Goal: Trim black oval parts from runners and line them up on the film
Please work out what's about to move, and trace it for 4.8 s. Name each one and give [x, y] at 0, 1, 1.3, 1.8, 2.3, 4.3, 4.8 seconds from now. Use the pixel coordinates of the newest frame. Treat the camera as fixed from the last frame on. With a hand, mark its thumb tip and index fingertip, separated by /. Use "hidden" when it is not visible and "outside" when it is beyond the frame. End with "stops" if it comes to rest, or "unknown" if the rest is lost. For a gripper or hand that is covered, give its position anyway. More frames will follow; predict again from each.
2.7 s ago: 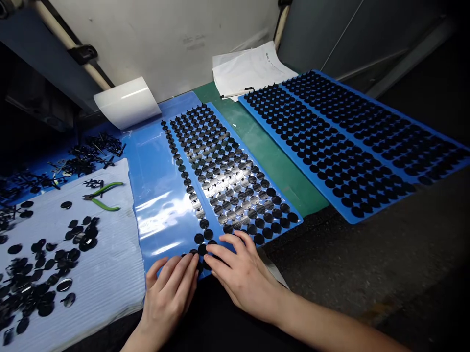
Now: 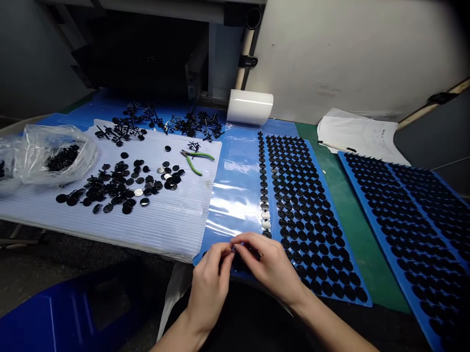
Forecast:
black oval part: [234, 247] [229, 268] [237, 246] [226, 247] [227, 249] hidden hidden
left hand: [226, 262]/[230, 256] [227, 266]/[228, 274] [224, 279]/[229, 266] [218, 280]/[226, 265] [217, 280]/[226, 266] [139, 189]/[134, 184] unknown
right hand: [239, 249]/[230, 249] [235, 278]/[229, 267] [241, 243]/[235, 243] [230, 244]/[225, 243] [230, 244]/[225, 243] unknown

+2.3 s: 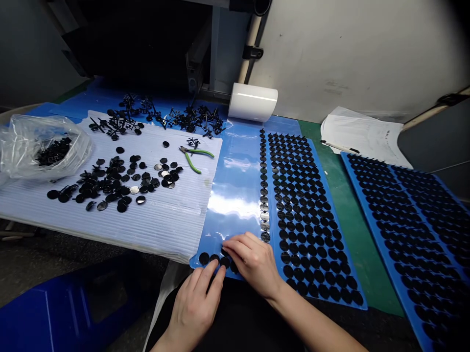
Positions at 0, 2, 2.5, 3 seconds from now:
left hand: [214, 282]/[224, 268] [135, 186]/[129, 181] unknown

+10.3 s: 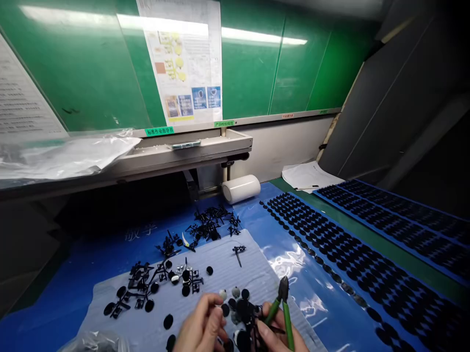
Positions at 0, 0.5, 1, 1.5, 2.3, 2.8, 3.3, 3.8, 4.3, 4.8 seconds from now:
green-handled cutters: hidden hidden outside outside outside outside outside [238, 319] [264, 255] [237, 251]
black plastic runner: hidden outside outside outside [209, 313] [209, 313] [209, 313] [233, 276] [250, 271] [225, 264]
black oval part: hidden hidden hidden [228, 339] [212, 339] [210, 336] [203, 334] [202, 323] hidden hidden
left hand: [215, 297]/[220, 299] [221, 305]/[217, 337] [219, 311]/[220, 345] [223, 313]/[223, 346] [207, 327]/outside [205, 327]/outside [199, 322]/outside [200, 315]/[200, 342] [222, 299]/[220, 311] [186, 283]/[185, 272]

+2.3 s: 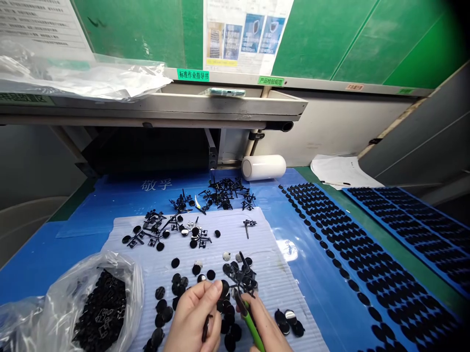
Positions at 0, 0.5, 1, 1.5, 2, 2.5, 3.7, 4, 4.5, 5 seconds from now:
green-handled cutters: [247, 326] [243, 316] [237, 309] [242, 279] [279, 235] [251, 224] [248, 347] [251, 347] [237, 306] [231, 294]
black plastic runner: [245, 277] [245, 277] [245, 277] [261, 243] [268, 245] [242, 232] [226, 231] stops
black oval part: [223, 289] [221, 286] [213, 282] [209, 273] hidden hidden hidden hidden hidden hidden
black plastic runner: [200, 238] [200, 238] [200, 238] [200, 238] [200, 238] [201, 236] [239, 313] [241, 312] [222, 257] [222, 257]
black oval part: hidden hidden hidden hidden hidden [196, 232] [227, 288] [227, 290] [207, 276] [206, 272]
left hand: [221, 279]/[215, 311] [218, 278]/[210, 316] [211, 272]/[208, 303] [210, 267]/[206, 286] [229, 260]/[225, 269] [196, 238]/[196, 228] [226, 272]/[221, 301] [226, 272]/[220, 302] [205, 269]/[208, 288] [203, 265]/[210, 283]

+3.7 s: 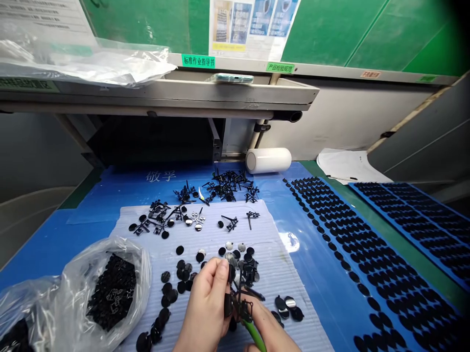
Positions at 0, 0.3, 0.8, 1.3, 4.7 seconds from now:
green-handled cutters: [250, 328] [252, 327] [240, 291] [234, 280] [237, 308]
black plastic runner: [242, 296] [243, 296] [226, 245] [226, 245] hidden
black oval part: [231, 273] [231, 274] [211, 262] [211, 258] hidden
left hand: [230, 258]/[225, 285] [230, 259]/[224, 285] [210, 255]/[212, 273] [208, 252]/[214, 269] [229, 242]/[224, 265]
right hand: outside/[227, 292] outside/[228, 301] [249, 316]/[227, 286] [243, 307]/[222, 280] [222, 321]/[222, 311]

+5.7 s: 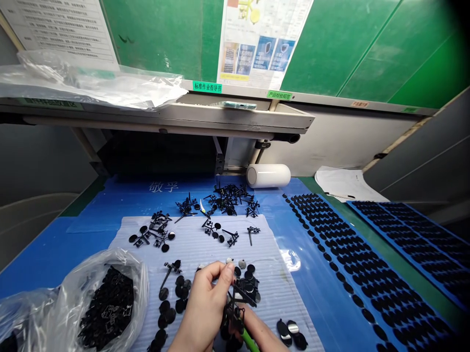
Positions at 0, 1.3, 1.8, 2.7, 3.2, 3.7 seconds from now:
green-handled cutters: [248, 337] [248, 328] [248, 331] [222, 288] [211, 269] [264, 250]
black plastic runner: [237, 306] [235, 294] [236, 295] [204, 228] stops
black oval part: hidden [226, 279] [226, 278] [203, 263] [193, 257] hidden
left hand: [235, 264]/[229, 287] [221, 260]/[224, 276] [226, 264]/[223, 284] unknown
right hand: outside/[230, 331] outside/[229, 321] outside/[229, 318] unknown

